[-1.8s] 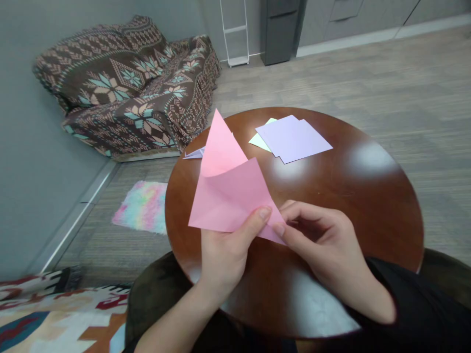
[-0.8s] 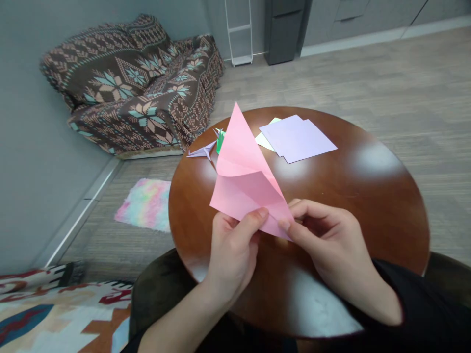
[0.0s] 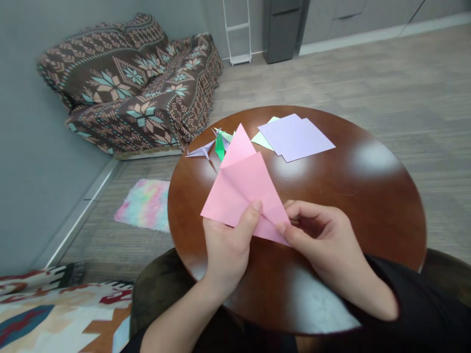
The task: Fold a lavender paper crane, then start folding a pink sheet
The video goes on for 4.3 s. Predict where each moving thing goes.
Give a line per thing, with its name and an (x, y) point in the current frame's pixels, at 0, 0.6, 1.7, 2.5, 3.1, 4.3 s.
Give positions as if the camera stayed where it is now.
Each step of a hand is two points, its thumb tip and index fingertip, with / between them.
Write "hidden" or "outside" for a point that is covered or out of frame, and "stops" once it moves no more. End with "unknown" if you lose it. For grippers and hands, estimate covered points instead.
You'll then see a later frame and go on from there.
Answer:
pink origami paper: (244, 193) (259, 197) (253, 196) (231, 186) (214, 183) (237, 181)
left hand: (259, 199)/(251, 196) (275, 208)/(268, 202) (271, 207)/(259, 197) (248, 193)/(230, 177) (251, 193)/(235, 183) (257, 200)/(253, 204)
right hand: (270, 233)/(282, 236) (272, 233)/(282, 233) (276, 236)/(282, 234) (274, 232)/(280, 235) (277, 228)/(281, 233) (268, 236)/(278, 247)

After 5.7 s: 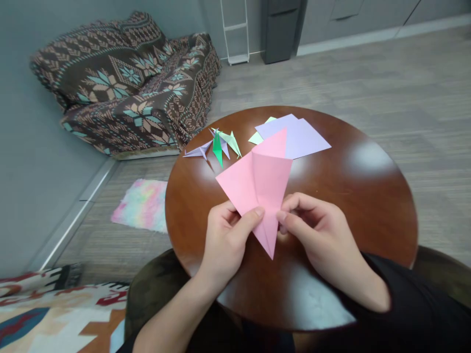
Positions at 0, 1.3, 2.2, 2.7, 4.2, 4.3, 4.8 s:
pink origami paper: (261, 186) (276, 175) (257, 228) (255, 197) (265, 225) (267, 225) (277, 218)
left hand: (264, 208)/(265, 210) (235, 200)/(218, 180) (259, 217)/(264, 207) (242, 191)/(250, 175) (260, 205)/(271, 206) (254, 201)/(261, 199) (240, 190)/(240, 191)
right hand: (274, 214)/(282, 225) (287, 204)/(292, 217) (294, 229)/(297, 241) (272, 218)/(268, 223) (272, 216)/(277, 217) (273, 216)/(281, 221) (292, 211)/(301, 228)

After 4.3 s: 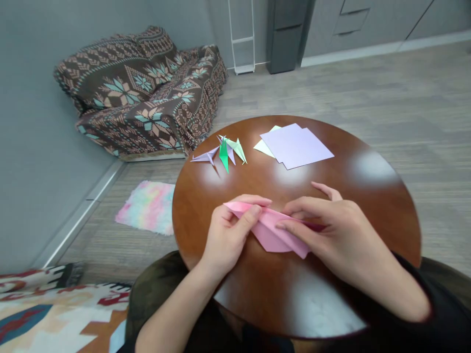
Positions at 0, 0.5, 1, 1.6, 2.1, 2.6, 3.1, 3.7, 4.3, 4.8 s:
pink origami paper: (272, 228) (282, 223) (291, 219) (302, 234) (302, 228) (299, 241) (298, 249) (297, 251) (296, 255) (296, 257)
left hand: (261, 205)/(267, 204) (247, 194)/(248, 196) (267, 214)/(264, 208) (274, 228)/(270, 232) (283, 220)/(276, 221) (288, 223)/(284, 230) (275, 220)/(272, 223) (272, 218)/(272, 218) (273, 220)/(266, 226) (266, 214)/(263, 219)
right hand: (278, 221)/(285, 225) (296, 217)/(304, 233) (311, 218)/(300, 210) (301, 226)/(305, 242) (299, 222)/(295, 220) (289, 224)/(293, 245) (292, 227)/(297, 252) (290, 226)/(297, 250) (286, 229)/(290, 248) (279, 228)/(282, 244)

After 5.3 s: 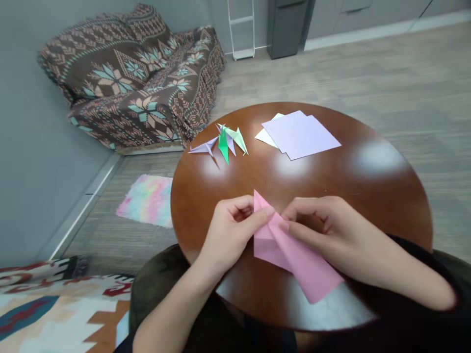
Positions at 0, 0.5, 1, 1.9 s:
pink origami paper: (291, 251) (285, 245) (284, 244) (281, 233)

